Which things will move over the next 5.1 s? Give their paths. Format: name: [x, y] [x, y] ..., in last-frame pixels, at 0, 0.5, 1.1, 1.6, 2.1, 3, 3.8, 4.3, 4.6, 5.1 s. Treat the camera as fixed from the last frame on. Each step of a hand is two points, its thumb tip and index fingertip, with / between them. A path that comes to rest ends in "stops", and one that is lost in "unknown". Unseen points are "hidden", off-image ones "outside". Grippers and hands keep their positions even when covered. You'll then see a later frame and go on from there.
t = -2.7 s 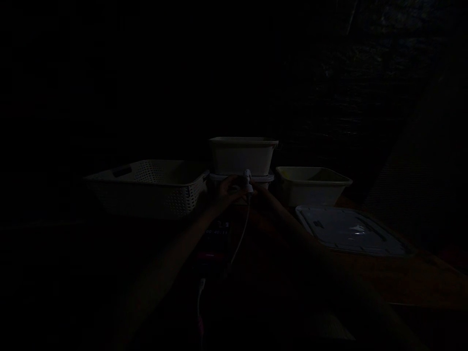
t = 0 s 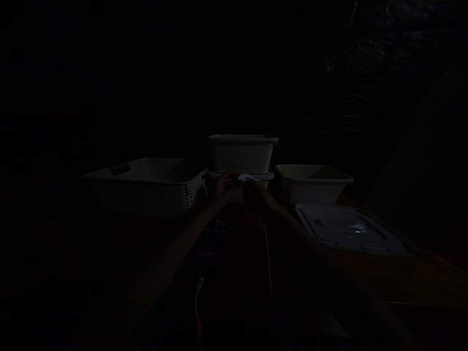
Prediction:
left hand: [243, 181]/[241, 176] [240, 178]/[240, 172] [236, 175]/[234, 166] [250, 193]/[244, 171] [250, 193]/[245, 170] [251, 195]/[246, 173] [245, 186]/[245, 177] [246, 188]/[245, 171] [246, 185]/[246, 167] [246, 182]/[246, 175]

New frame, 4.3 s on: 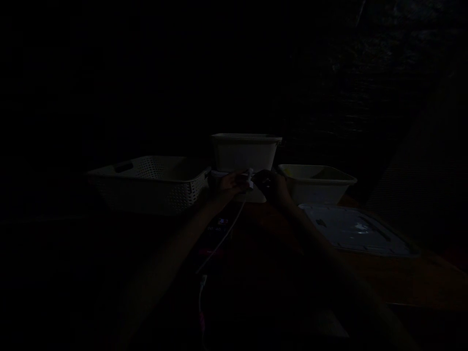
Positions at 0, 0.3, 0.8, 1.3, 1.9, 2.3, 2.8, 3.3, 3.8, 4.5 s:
left hand: [249, 187]/[248, 170] [249, 184]/[249, 166] [249, 181]/[249, 174] [249, 182]/[248, 175] [248, 183]/[248, 173] [247, 183]/[248, 173] [244, 180]/[245, 172] [245, 180]/[246, 175] [242, 184]/[243, 181] [239, 189]/[242, 185]
right hand: [253, 180]/[254, 181] [253, 176]/[253, 179] [254, 180]/[254, 180] [255, 181]/[254, 180] [252, 178]/[250, 172] [250, 180]/[251, 176] [260, 171]/[252, 176] [248, 181]/[248, 181] [243, 186]/[244, 184] [241, 189]/[242, 187]

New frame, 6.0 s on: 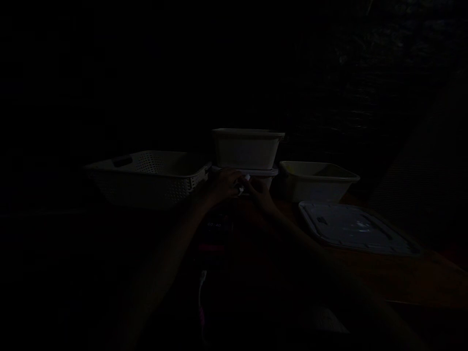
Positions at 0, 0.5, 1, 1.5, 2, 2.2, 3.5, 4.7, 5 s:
white charger with coiled cable: [245, 181] [245, 182] [246, 183] [248, 181] [245, 181] [245, 182] [244, 180] [250, 168] [251, 168]
left hand: [238, 188]/[244, 180] [238, 188]/[244, 179] [235, 180]/[239, 178] [241, 184]/[245, 179] [238, 189]/[243, 182] [237, 190]/[243, 183] [238, 187]/[244, 178] [245, 178]/[242, 170] [247, 178]/[242, 170]
right hand: [243, 180]/[244, 188] [243, 180]/[246, 188] [245, 180]/[244, 187] [249, 177]/[246, 184] [243, 182]/[243, 187] [242, 183]/[242, 187] [242, 181]/[247, 188] [258, 171]/[256, 174] [254, 173]/[251, 176]

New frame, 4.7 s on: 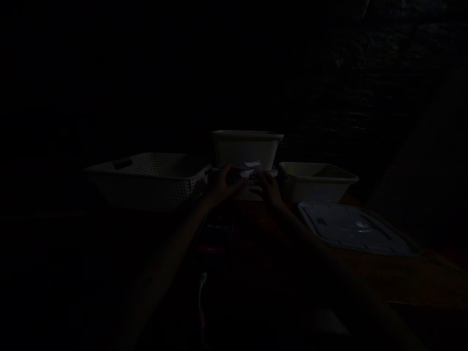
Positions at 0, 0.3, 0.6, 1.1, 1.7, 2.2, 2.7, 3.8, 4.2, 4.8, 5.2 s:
white charger with coiled cable: [249, 170] [250, 170] [251, 170] [252, 172] [249, 171] [250, 171] [246, 171] [249, 174] [249, 174] [255, 177] [246, 180]
right hand: [258, 173]/[255, 175] [253, 174]/[251, 178] [254, 174]/[251, 178] [256, 175]/[254, 176] [250, 178]/[247, 167] [249, 182]/[247, 168] [246, 183]/[252, 171] [250, 177]/[252, 172] [250, 177]/[251, 172] [252, 178]/[252, 175] [252, 184]/[249, 180]

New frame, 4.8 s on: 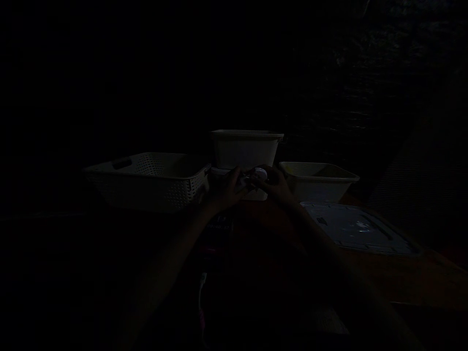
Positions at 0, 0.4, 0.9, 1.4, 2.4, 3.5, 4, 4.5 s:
white charger with coiled cable: [254, 176] [246, 180] stops

